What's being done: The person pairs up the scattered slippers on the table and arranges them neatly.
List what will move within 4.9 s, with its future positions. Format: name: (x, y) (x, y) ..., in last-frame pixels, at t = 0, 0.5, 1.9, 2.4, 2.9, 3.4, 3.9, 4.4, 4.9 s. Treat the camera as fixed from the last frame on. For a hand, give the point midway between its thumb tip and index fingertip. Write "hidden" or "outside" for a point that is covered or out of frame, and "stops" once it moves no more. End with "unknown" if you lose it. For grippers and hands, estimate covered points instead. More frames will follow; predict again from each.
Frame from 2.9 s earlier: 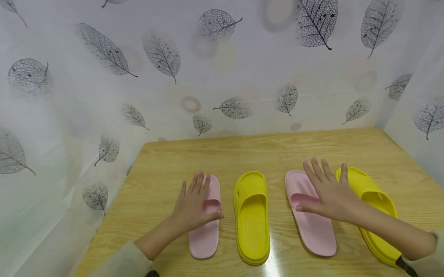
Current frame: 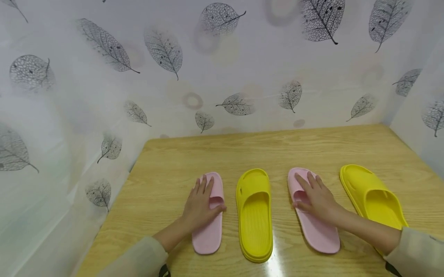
pink slipper: (208, 212) hidden (212, 204) (213, 201) (214, 198) (214, 195) hidden hidden hidden
pink slipper: (313, 209) (311, 207) (305, 198) (303, 195) (301, 193) (299, 190) (298, 187) (296, 185) (294, 182)
right hand: (295, 190) (293, 189) (287, 181) (285, 177) (284, 176) (282, 174) (280, 171) (278, 169) (277, 167)

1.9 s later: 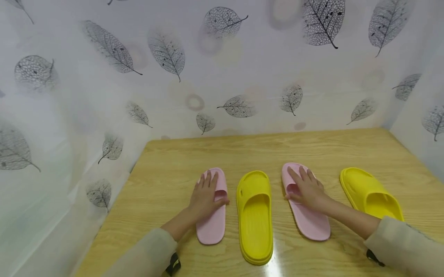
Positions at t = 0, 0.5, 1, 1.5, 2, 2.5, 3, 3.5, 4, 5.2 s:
pink slipper: (212, 205) (213, 202) (214, 199) (215, 196) hidden hidden hidden hidden (220, 184) (222, 180)
pink slipper: (305, 200) (303, 198) (302, 195) (300, 192) (298, 189) (297, 187) (295, 184) (294, 183) (293, 181) (291, 177)
right hand: (288, 183) (286, 179) (284, 178) (282, 176) (280, 173) (279, 171) (277, 170) (277, 168) (276, 166) (274, 162)

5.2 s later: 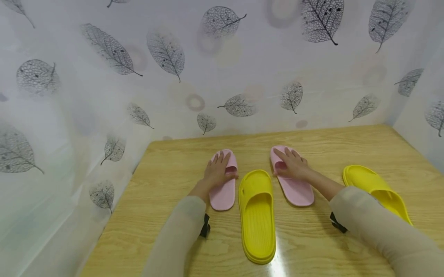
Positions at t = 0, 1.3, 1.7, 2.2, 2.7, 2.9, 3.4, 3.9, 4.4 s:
left hand: (234, 163) (234, 160) (232, 162) (238, 179) (237, 191) (233, 197) (231, 199) stops
right hand: (275, 161) (273, 159) (276, 158) (279, 164) (281, 180) (286, 188) (291, 198) stops

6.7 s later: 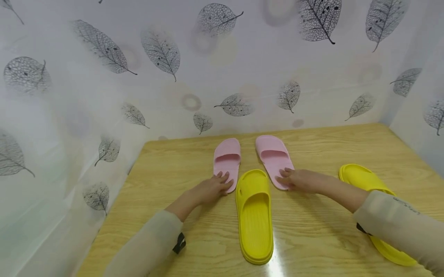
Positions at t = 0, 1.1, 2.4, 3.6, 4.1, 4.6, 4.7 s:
pink slipper: (226, 165) (229, 160) (232, 155) stops
pink slipper: (275, 162) (271, 158) (266, 153) stops
left hand: (230, 188) (233, 181) (236, 174) (239, 172) unknown
right hand: (282, 184) (279, 179) (273, 173) (267, 172) stops

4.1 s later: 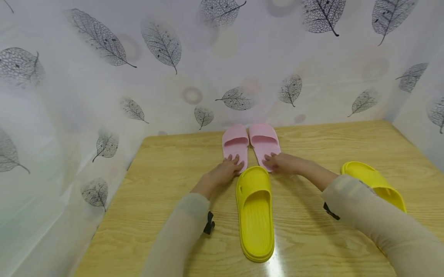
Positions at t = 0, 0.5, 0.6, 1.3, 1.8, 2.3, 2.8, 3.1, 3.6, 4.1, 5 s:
right hand: (267, 166) (266, 167) (267, 167) (267, 164) (275, 161) (288, 167) (302, 172) (315, 174) (337, 178) (354, 183) (364, 187)

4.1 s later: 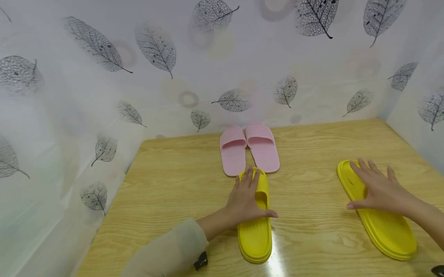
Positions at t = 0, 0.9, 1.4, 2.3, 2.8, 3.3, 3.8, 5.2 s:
yellow slipper: (253, 215) (254, 214) (254, 215) (257, 217) (258, 219) (260, 219) (263, 220) hidden
right hand: (349, 182) (359, 186) stops

